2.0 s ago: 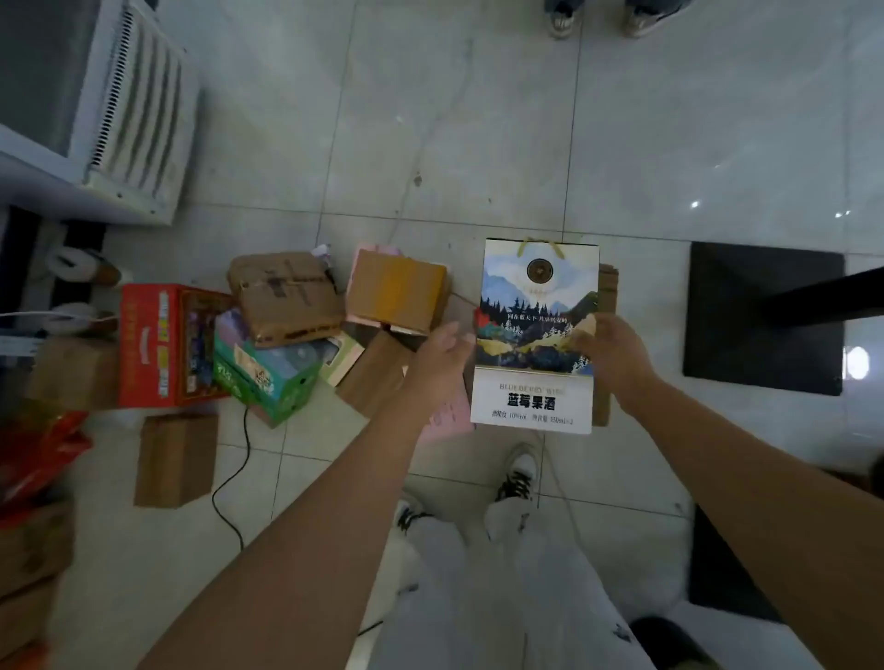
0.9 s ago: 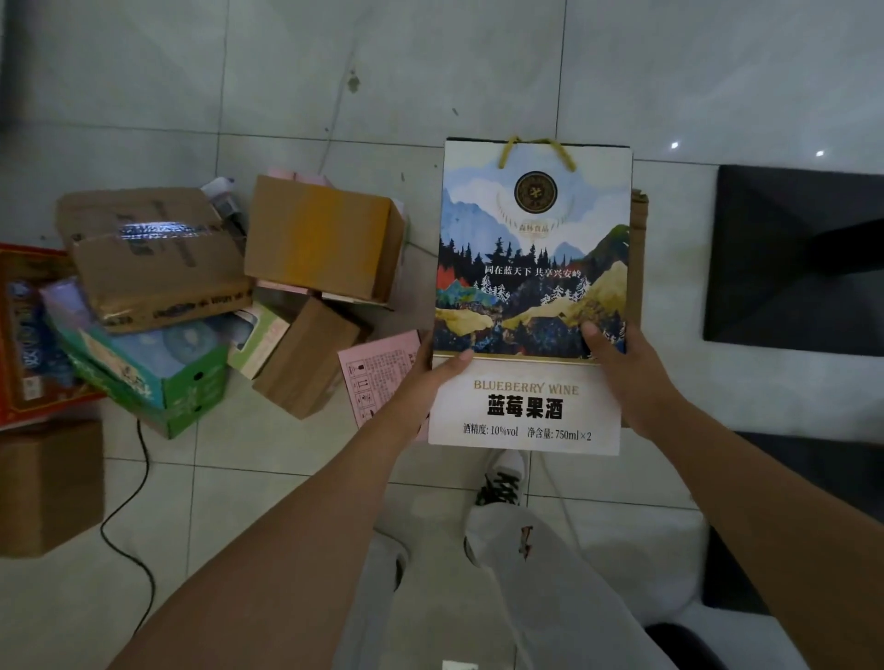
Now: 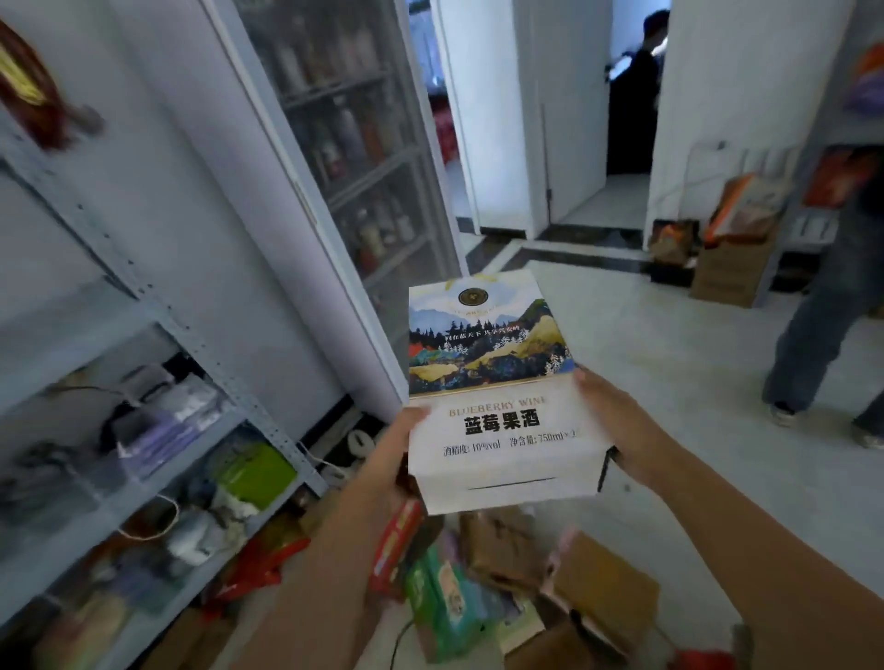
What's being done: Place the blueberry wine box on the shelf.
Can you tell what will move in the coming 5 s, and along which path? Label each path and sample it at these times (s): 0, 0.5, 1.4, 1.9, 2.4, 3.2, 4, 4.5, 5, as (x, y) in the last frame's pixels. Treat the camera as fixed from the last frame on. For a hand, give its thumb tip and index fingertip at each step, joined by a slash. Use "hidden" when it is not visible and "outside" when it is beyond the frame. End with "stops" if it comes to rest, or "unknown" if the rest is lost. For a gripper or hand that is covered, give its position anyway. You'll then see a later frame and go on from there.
blueberry wine box: (497, 390) (221, 395) outside outside (16, 310) (44, 292) (11, 287) outside outside
left hand: (430, 414)/(447, 425) (75, 471)/(149, 459) outside outside outside outside outside outside (93, 320)/(108, 307)
right hand: (571, 372)/(557, 373) (279, 385)/(282, 349) outside outside (38, 290)/(37, 288) (51, 283)/(50, 279) outside outside (100, 321)/(135, 289)

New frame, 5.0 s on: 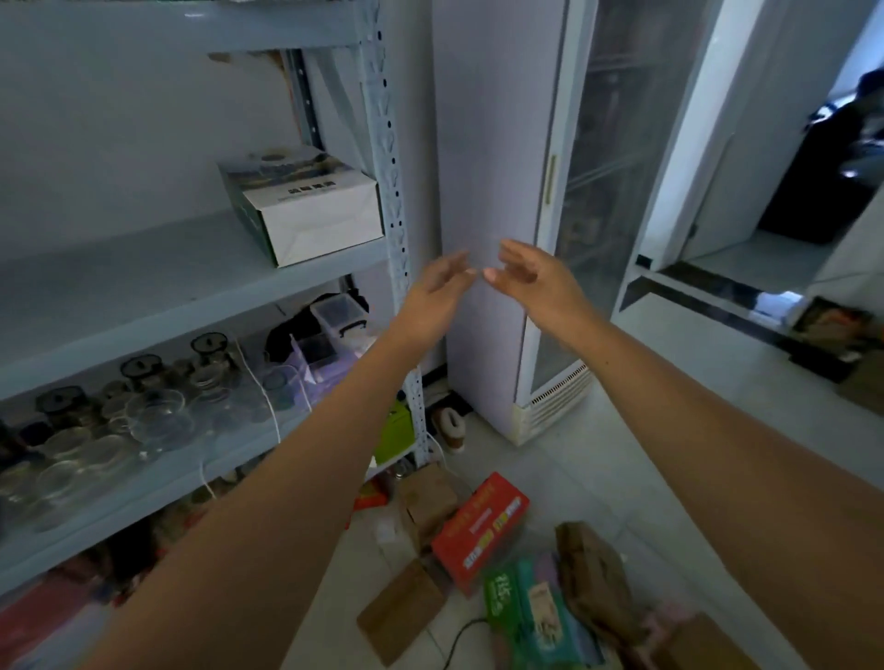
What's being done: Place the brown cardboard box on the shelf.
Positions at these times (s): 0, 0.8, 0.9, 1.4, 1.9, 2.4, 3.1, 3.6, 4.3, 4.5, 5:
brown cardboard box with blue stripe: hidden outside outside outside outside outside outside outside outside outside (411, 534)
left hand: (473, 270)/(467, 255) outside/(864, 528) outside outside outside outside outside outside outside outside (73, 566)/(225, 509)
right hand: (480, 273)/(496, 243) outside outside outside outside outside outside outside outside outside/(860, 527) (772, 453)/(549, 350)

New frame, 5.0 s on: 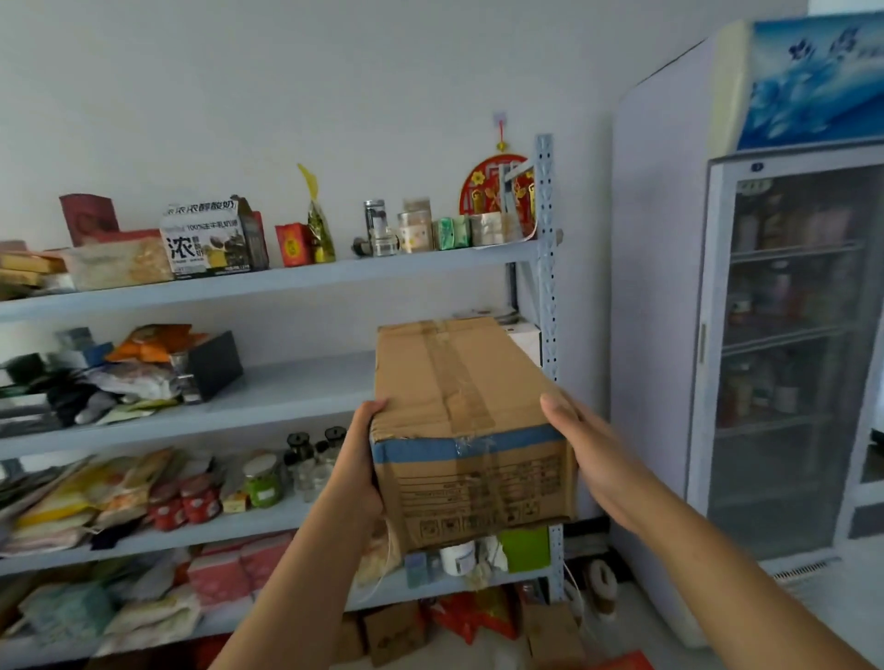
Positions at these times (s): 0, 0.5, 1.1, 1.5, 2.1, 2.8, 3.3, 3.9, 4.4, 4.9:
brown cardboard box with blue stripe: (467, 428) (476, 363) (475, 328) (494, 315) (496, 307) (495, 307) (493, 305) (489, 299) (497, 315) (497, 315)
left hand: (393, 401)/(420, 416) (421, 338)/(444, 358) (429, 307)/(449, 322) (444, 291)/(465, 295) (480, 332)/(472, 325) (477, 330)/(472, 331) (476, 315)/(470, 321) (461, 299)/(463, 303) (473, 339)/(480, 344) (549, 444)/(555, 448)
right hand: (540, 394)/(525, 384) (527, 322)/(512, 320) (510, 296)/(501, 295) (525, 286)/(525, 283) (489, 293)/(490, 279) (485, 293)/(486, 283) (486, 292)/(488, 283) (491, 283)/(495, 278) (521, 323)/(519, 324) (585, 427)/(582, 430)

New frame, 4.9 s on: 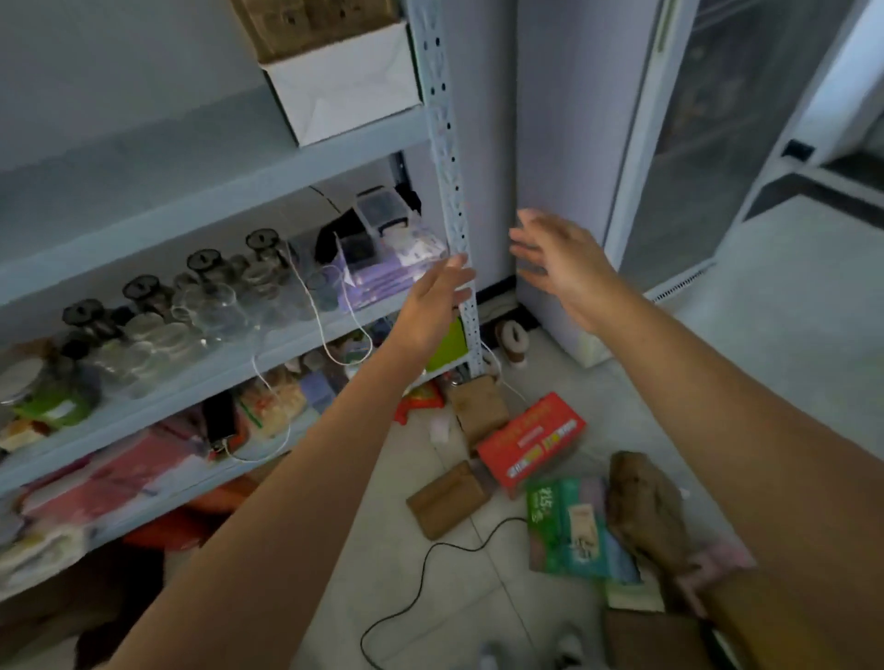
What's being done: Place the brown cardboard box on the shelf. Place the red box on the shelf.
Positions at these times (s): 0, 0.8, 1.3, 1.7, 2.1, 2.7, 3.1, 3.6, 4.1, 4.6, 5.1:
red gift box with cartoon print: (530, 442) (530, 442) (530, 442) (530, 442) (530, 442) (530, 436) (535, 435) (539, 408) (441, 394) (152, 110) outside
left hand: (460, 260)/(468, 259) (784, 471)/(791, 473) (833, 590)/(824, 593) (569, 449)/(575, 454) (497, 427)/(499, 433) (485, 453)/(492, 459) (486, 445)/(497, 455) (470, 425)/(488, 440) (373, 473)/(436, 468) (75, 341)/(147, 309) outside
right hand: (519, 214)/(513, 218) outside outside (674, 447)/(666, 446) (591, 415)/(589, 418) (566, 408)/(572, 410) (576, 406)/(574, 418) (605, 367)/(599, 374) (476, 299)/(467, 291) (4, 111)/(149, 14) (15, 342)/(43, 194)

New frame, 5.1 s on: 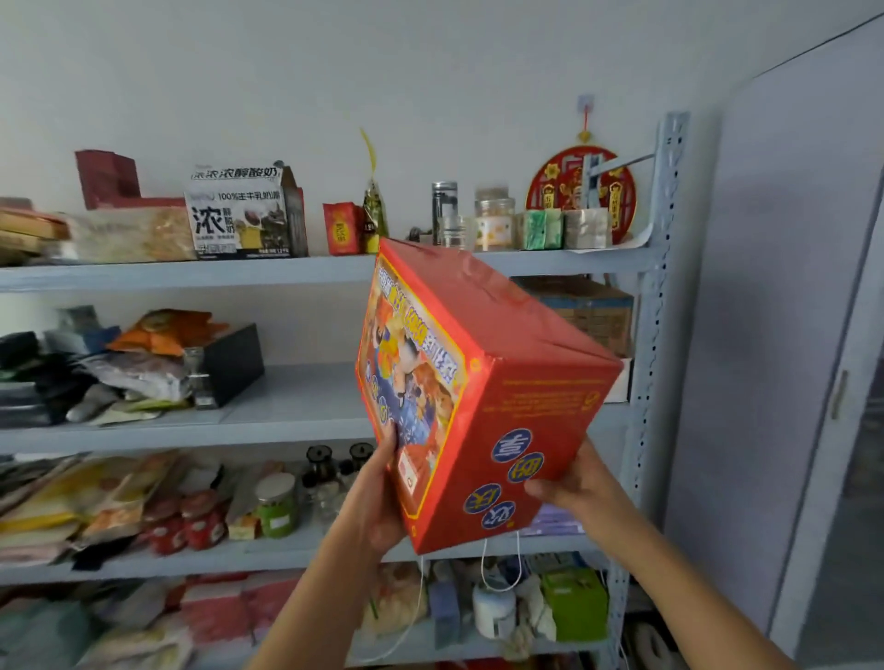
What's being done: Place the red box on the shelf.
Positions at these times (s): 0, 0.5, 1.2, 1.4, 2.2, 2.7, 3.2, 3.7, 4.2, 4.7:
red gift box with cartoon print: (477, 391) (441, 400) (473, 376) (472, 373) (478, 362) (476, 356) (475, 349) (475, 343) (473, 358) (473, 358)
left hand: (400, 425)/(442, 434) (381, 419)/(392, 425) (441, 342)/(417, 337) (471, 363)/(462, 340) (461, 348)/(466, 327) (461, 343)/(466, 324) (458, 339)/(468, 318) (482, 356)/(491, 345) (540, 411)/(539, 398) (580, 569)/(577, 555)
right hand: (522, 490)/(536, 431) (510, 438)/(517, 391) (517, 388)/(532, 357) (491, 370)/(490, 337) (489, 349)/(490, 328) (490, 342)/(487, 322) (501, 335)/(494, 307) (511, 350)/(505, 334) (551, 395)/(550, 387) (629, 569)/(627, 564)

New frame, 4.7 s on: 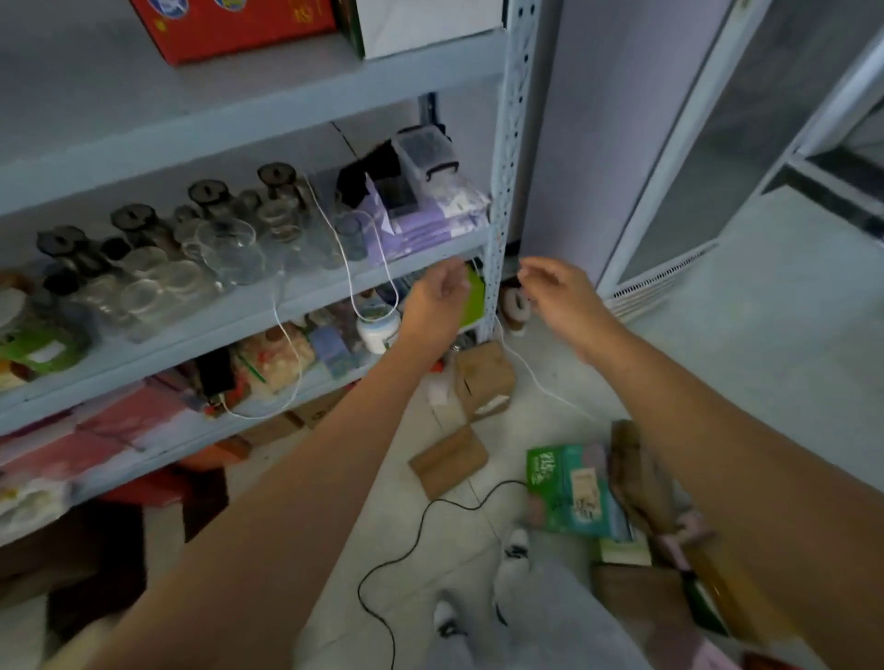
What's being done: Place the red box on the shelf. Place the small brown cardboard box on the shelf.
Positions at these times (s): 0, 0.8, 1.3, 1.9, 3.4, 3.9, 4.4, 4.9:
small brown cardboard box: (483, 378) (483, 378) (483, 378) (488, 377) (361, 210) outside outside outside
left hand: (459, 288)/(454, 272) (520, 357)/(517, 351) (484, 383)/(466, 380) (470, 381)/(470, 386) (272, 296)/(304, 286) (231, 57)/(195, 61) outside outside
right hand: (518, 272)/(515, 265) (592, 327)/(590, 340) (519, 372)/(521, 369) (512, 370)/(509, 383) (420, 203)/(423, 142) outside outside outside

